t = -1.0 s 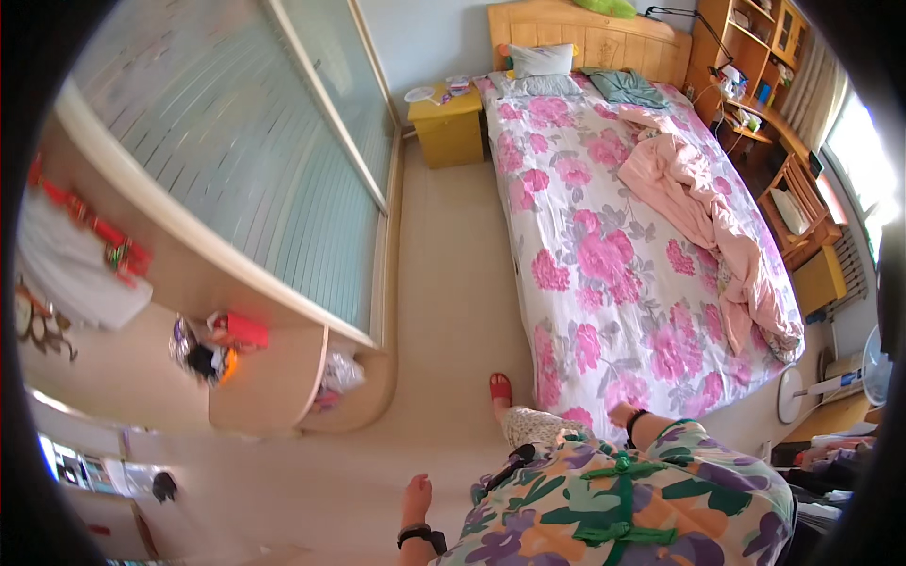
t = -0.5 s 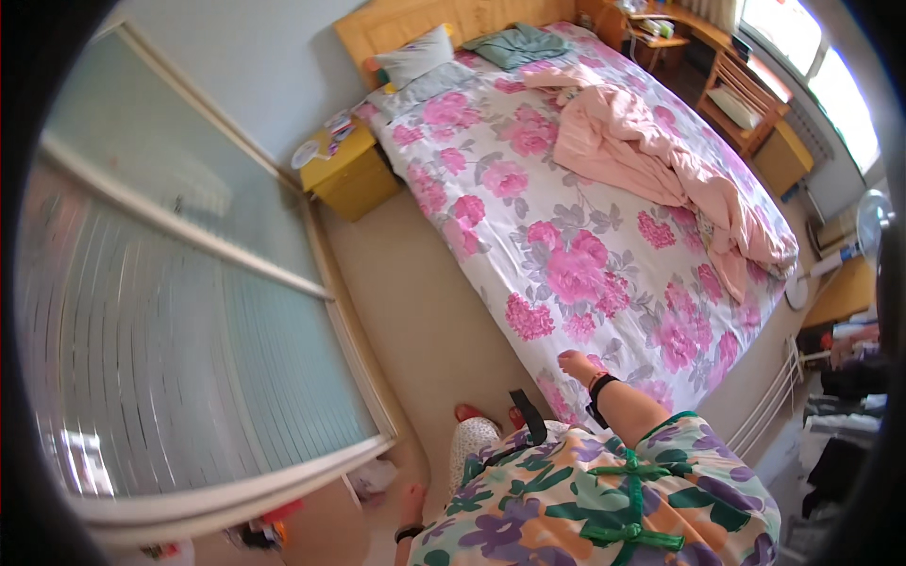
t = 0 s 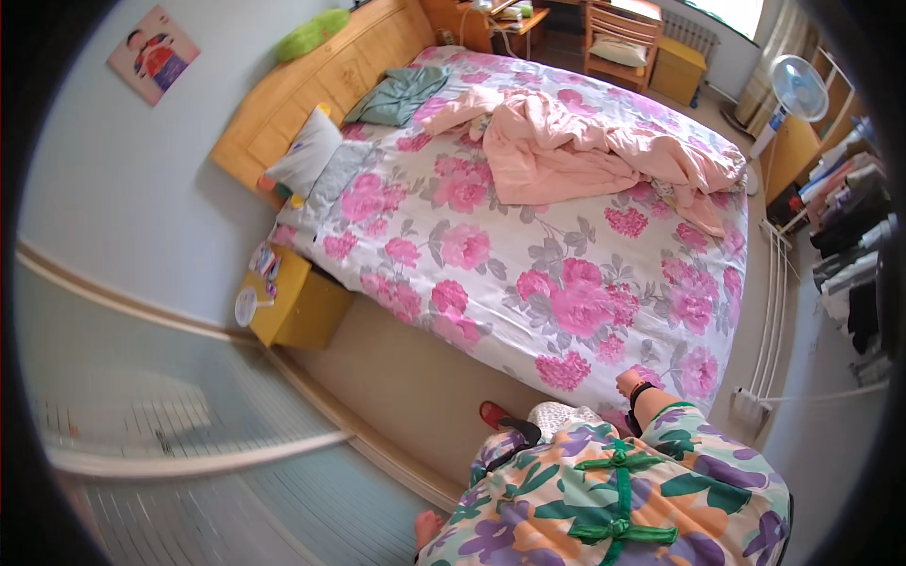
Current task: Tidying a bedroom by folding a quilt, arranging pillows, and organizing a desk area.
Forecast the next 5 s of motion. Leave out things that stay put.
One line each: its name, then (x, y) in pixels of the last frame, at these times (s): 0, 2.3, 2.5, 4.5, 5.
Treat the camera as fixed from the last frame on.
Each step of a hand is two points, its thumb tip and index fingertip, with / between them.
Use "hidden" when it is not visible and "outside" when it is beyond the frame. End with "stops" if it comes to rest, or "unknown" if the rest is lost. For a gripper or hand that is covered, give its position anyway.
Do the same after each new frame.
pink and floral quilt: (580, 153) (463, 193) (459, 200) hidden hidden
left hand: (431, 513)/(437, 518) (241, 243)/(246, 233) (210, 250)/(212, 236) unknown
right hand: (611, 379)/(611, 381) (563, 235)/(541, 220) (598, 247)/(576, 233) unknown

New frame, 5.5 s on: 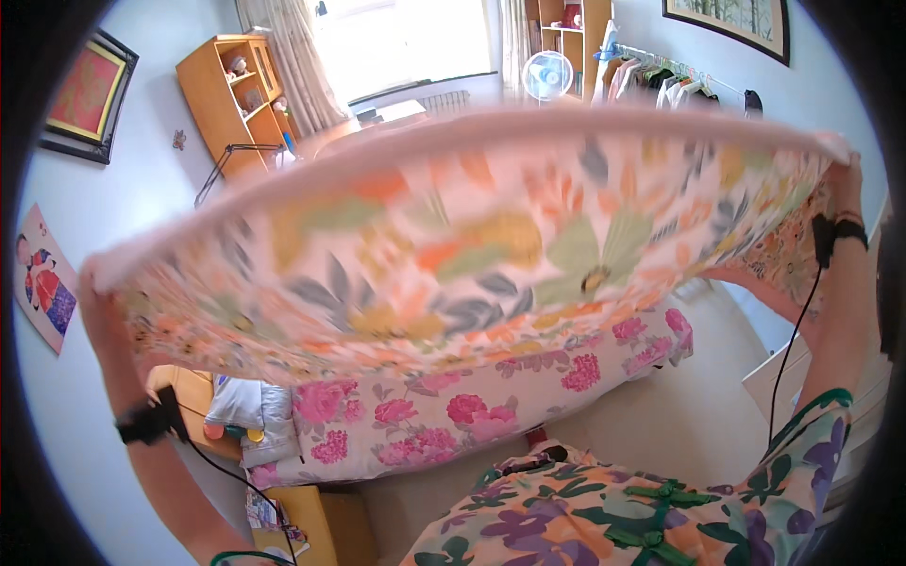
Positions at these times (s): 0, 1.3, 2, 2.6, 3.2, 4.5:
pink and floral quilt: (474, 262) (473, 190) (461, 277) (479, 279) (490, 284) (462, 301)
left hand: (102, 275)/(99, 257) (364, 164)/(364, 168) (416, 416)/(419, 420) (436, 373)/(442, 375) (403, 382)/(399, 386) (368, 343)/(355, 337)
right hand: (846, 147)/(838, 137) (529, 132)/(524, 133) (529, 322)/(526, 325) (658, 263)/(648, 268) (648, 295)/(642, 299) (459, 285)/(461, 271)

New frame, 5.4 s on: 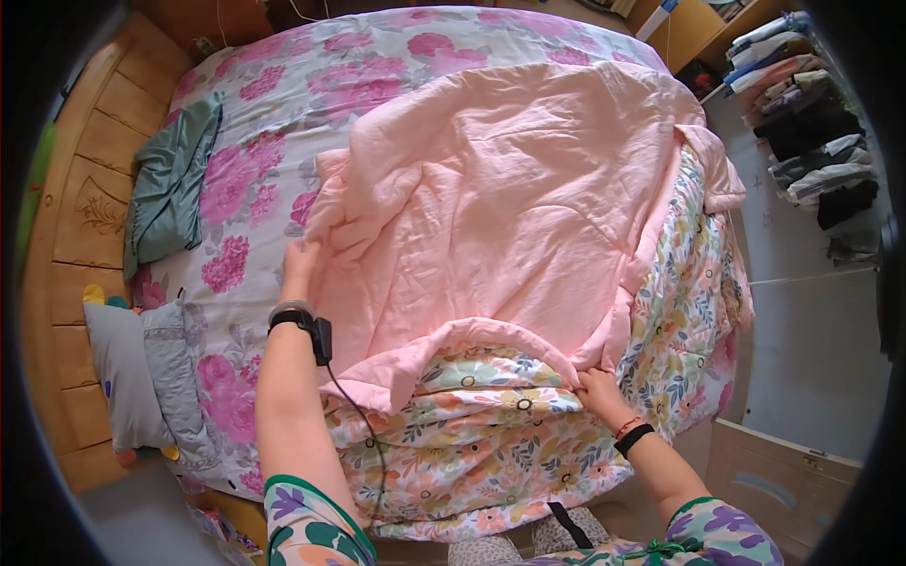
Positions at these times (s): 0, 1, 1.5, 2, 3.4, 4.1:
pink and floral quilt: (517, 283) (527, 291) (497, 294) (456, 307) (499, 284) (528, 323)
left hand: (318, 244)/(318, 242) (204, 166)/(201, 163) (414, 366)/(391, 328) (260, 274)/(267, 272) (337, 488)/(348, 489) (358, 486)/(372, 478)
right hand: (579, 386)/(580, 383) (574, 388)/(578, 380) (590, 364)/(590, 349) (538, 138)/(529, 153) (623, 435)/(600, 432) (673, 436)/(646, 429)

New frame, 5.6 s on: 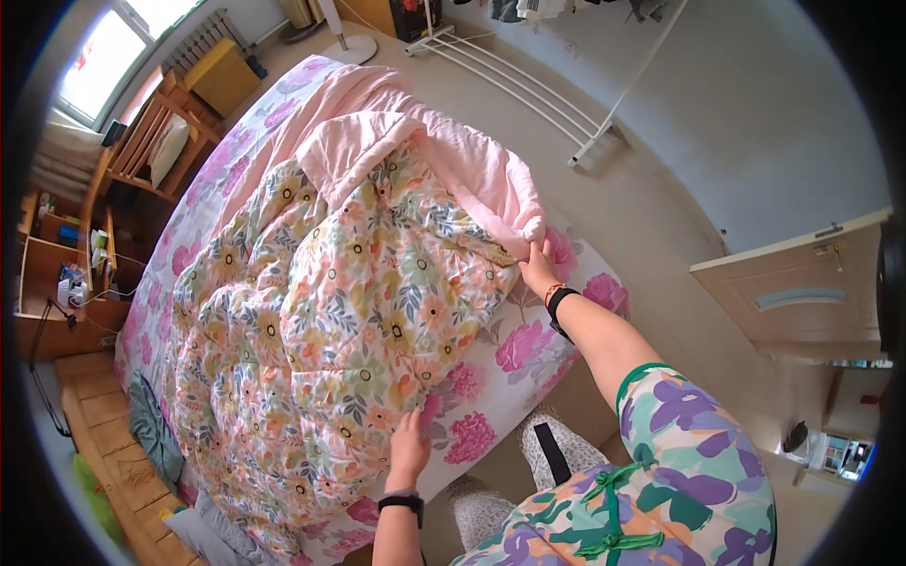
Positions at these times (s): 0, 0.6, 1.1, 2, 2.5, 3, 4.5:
pink and floral quilt: (340, 297) (405, 257) (369, 280) (311, 297) (257, 318) (233, 403) (323, 225)
left hand: (427, 435)/(417, 410) (443, 404)/(437, 399) (435, 432)/(430, 431) (338, 526)/(341, 521) (318, 539)/(331, 532) outside (289, 341)/(263, 328)
right hand: (523, 261)/(532, 243) (623, 137)/(626, 142) (561, 213)/(558, 215) (731, 122)/(716, 119) (627, 4)/(607, 17) (810, 147)/(788, 134) (514, 5)/(509, 16)

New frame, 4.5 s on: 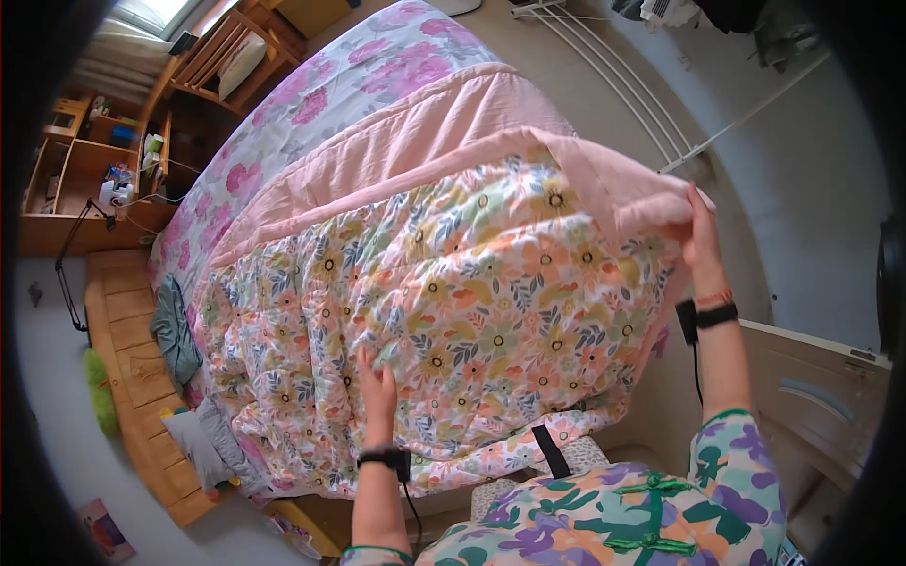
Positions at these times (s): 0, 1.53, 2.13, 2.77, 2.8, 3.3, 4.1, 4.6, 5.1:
pink and floral quilt: (446, 304) (485, 264) (510, 249) (470, 280) (465, 284) (446, 318) (363, 441) (336, 398) (294, 378)
left hand: (386, 367)/(361, 347) (353, 155)/(373, 163) (426, 180)/(412, 143) (475, 433)/(468, 407) (475, 434)/(467, 409) (430, 471)/(423, 459) (356, 477)/(367, 482) (398, 466)/(403, 462) (353, 480)/(358, 479)
right hand: (690, 187)/(678, 187) (670, 162)/(655, 165) (628, 136)/(622, 129) (605, 379)/(590, 381) (603, 379)/(588, 382) (627, 395)/(614, 385) (860, 410)/(859, 376) (857, 225)/(870, 200) (419, 427)/(426, 407)

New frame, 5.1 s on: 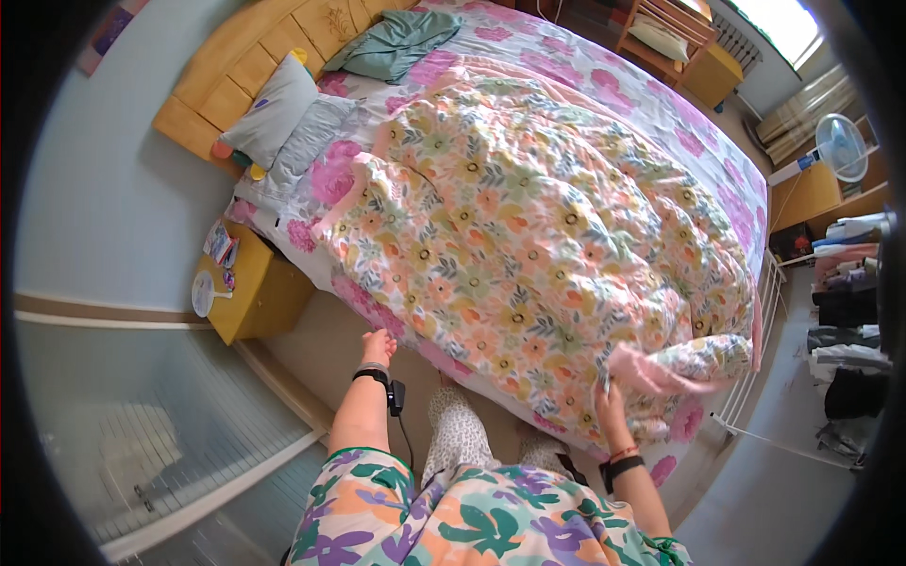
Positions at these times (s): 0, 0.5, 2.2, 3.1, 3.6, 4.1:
pink and floral quilt: (538, 233) (520, 218) (730, 270) (725, 262) (763, 238) (779, 280)
left hand: (384, 330)/(382, 332) (339, 241)/(345, 242) (709, 319)/(709, 306) (517, 404)/(535, 371) (509, 359)/(503, 329) (511, 78)/(513, 59)
right hand: (604, 383)/(609, 376) (654, 401)/(655, 394) (724, 352)/(728, 314) (860, 163)/(853, 142) unknown

